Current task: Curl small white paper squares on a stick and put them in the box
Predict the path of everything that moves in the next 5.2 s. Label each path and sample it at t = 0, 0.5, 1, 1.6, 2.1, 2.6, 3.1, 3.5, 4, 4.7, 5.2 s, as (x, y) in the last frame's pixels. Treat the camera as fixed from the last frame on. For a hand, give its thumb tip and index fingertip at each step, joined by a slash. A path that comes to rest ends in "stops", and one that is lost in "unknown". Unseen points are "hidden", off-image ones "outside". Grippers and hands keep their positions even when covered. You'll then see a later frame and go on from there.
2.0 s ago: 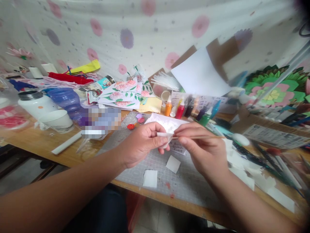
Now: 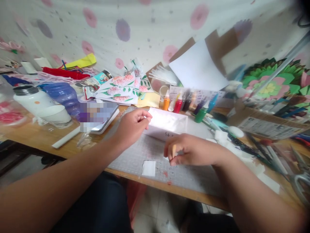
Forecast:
thin wooden stick: (174, 151) (169, 142) (169, 139) (176, 129) (176, 130) (177, 130) (182, 129) stops
small white paper square: hidden (169, 157) (166, 152) (160, 141) (160, 140) (160, 141) (158, 133) (158, 130) stops
left hand: (151, 119)/(151, 119) (157, 142)/(156, 145) (155, 144)/(154, 147) (160, 142)/(158, 135) (161, 142)/(158, 134) (162, 142)/(160, 133) (162, 137)/(158, 128) (162, 130)/(157, 124) (163, 131)/(157, 126) stops
right hand: (170, 164)/(175, 168) (165, 152)/(167, 156) (162, 150)/(166, 153) (162, 136)/(164, 140) (163, 139)/(165, 142) (163, 138)/(162, 140) (164, 135)/(162, 136) (168, 133)/(164, 134) stops

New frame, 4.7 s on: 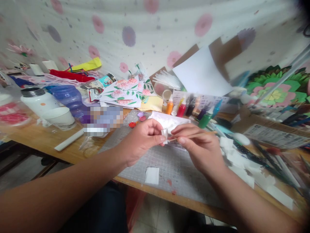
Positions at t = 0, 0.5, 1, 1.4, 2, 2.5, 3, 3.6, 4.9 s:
thin wooden stick: (193, 136) (192, 137) (194, 135) (206, 120) (192, 137) (195, 133) (194, 133) (194, 138) (195, 135)
right hand: (176, 138)/(173, 140) (174, 139)/(171, 141) (176, 138)/(175, 142) (190, 120)/(189, 122) (174, 138)/(171, 141) (179, 134)/(177, 137) (178, 135)/(177, 139) (173, 139)/(171, 142) (177, 137)/(175, 139)

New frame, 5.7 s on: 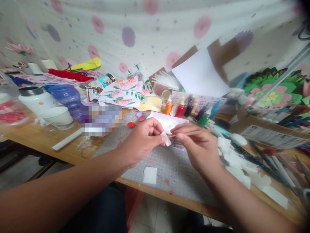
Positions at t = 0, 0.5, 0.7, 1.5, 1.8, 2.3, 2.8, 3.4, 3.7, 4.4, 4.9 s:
thin wooden stick: (192, 133) (196, 127) (198, 119) (192, 132) (190, 134) (192, 131) (195, 132) (198, 122) (198, 126) (193, 131) (192, 132)
small white paper square: (166, 138) (168, 135) (167, 136) (167, 138) (167, 138) (167, 137) (165, 135) (163, 136) (159, 135) (165, 135) (164, 134)
left hand: (168, 138)/(163, 133) (166, 138)/(161, 133) (166, 137)/(160, 132) (168, 135)/(161, 133) (167, 136)/(161, 133) (167, 138)/(161, 133) (164, 135)/(159, 131) (163, 135)/(160, 130) (162, 133)/(156, 132) (167, 138)/(164, 131) (166, 137)/(163, 135)
right hand: (175, 135)/(174, 137) (181, 126)/(179, 129) (188, 120)/(186, 124) (178, 133)/(176, 137) (174, 137)/(172, 141) (177, 130)/(174, 134) (177, 133)/(173, 135) (183, 123)/(182, 127) (182, 126)/(181, 131) (177, 134)/(177, 136) (175, 134)/(175, 137)

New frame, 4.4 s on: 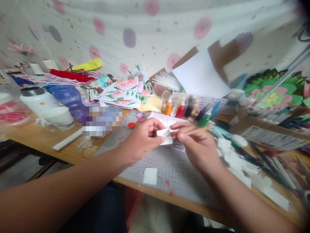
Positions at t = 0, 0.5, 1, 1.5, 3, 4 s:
thin wooden stick: (193, 131) (192, 132) (199, 132) (193, 136) (190, 142) (193, 136)
small white paper square: (165, 136) (165, 135) (165, 136) (167, 141) (166, 144) (168, 140)
left hand: (167, 139)/(164, 131) (166, 137)/(164, 136) (164, 134)/(162, 136) (164, 138)/(166, 140) (164, 141)/(161, 141) (167, 136)/(165, 140)
right hand: (177, 135)/(177, 137) (175, 135)/(175, 138) (184, 135)/(184, 136) (177, 138)/(176, 137) (172, 142)/(169, 144) (174, 137)/(172, 140)

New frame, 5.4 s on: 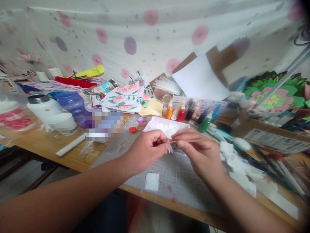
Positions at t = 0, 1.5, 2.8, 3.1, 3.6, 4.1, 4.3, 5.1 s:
thin wooden stick: (193, 140) (193, 142) (194, 136) (200, 128) (192, 144) (198, 125) (199, 124) (164, 168)
small white paper square: (169, 146) (168, 141) (168, 142) (167, 141) (166, 141) (161, 131) (153, 128) hidden
left hand: (169, 147)/(167, 150) (166, 142)/(164, 145) (165, 145)/(164, 147) (164, 145)/(163, 147) (166, 140)/(163, 144) (159, 135)/(157, 137) (158, 132)/(159, 128) (155, 142)/(156, 144)
right hand: (177, 142)/(175, 144) (175, 144)/(171, 146) (179, 138)/(177, 143) (185, 128)/(183, 131) (175, 145)/(171, 146) (186, 126)/(186, 130) (187, 125)/(187, 130) (153, 179)/(153, 179)

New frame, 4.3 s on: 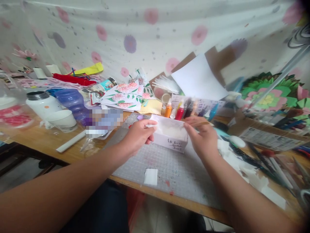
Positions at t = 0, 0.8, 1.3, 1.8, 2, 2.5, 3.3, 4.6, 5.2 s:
thin wooden stick: (196, 122) (163, 164) (168, 132) (177, 135) (177, 135) (178, 134) (180, 135) (181, 132) (186, 134)
small white paper square: (151, 177) (147, 174) (152, 139) (152, 137) (156, 140) (157, 139) (158, 136) (157, 137) (156, 138)
left hand: (156, 130)/(158, 126) (154, 139)/(155, 141) (153, 138)/(151, 147) (155, 136)/(151, 145) (158, 137)/(155, 147) (158, 137)/(155, 146) (160, 135)/(158, 144) (163, 141)/(156, 140) (162, 136)/(156, 142)
right hand: (185, 123)/(185, 128) (152, 174)/(152, 175) (157, 139)/(156, 139) (167, 138)/(164, 138) (165, 139)/(162, 139) (166, 138)/(164, 138) (166, 136)/(164, 139) (170, 136)/(170, 137) (173, 138)/(172, 137)

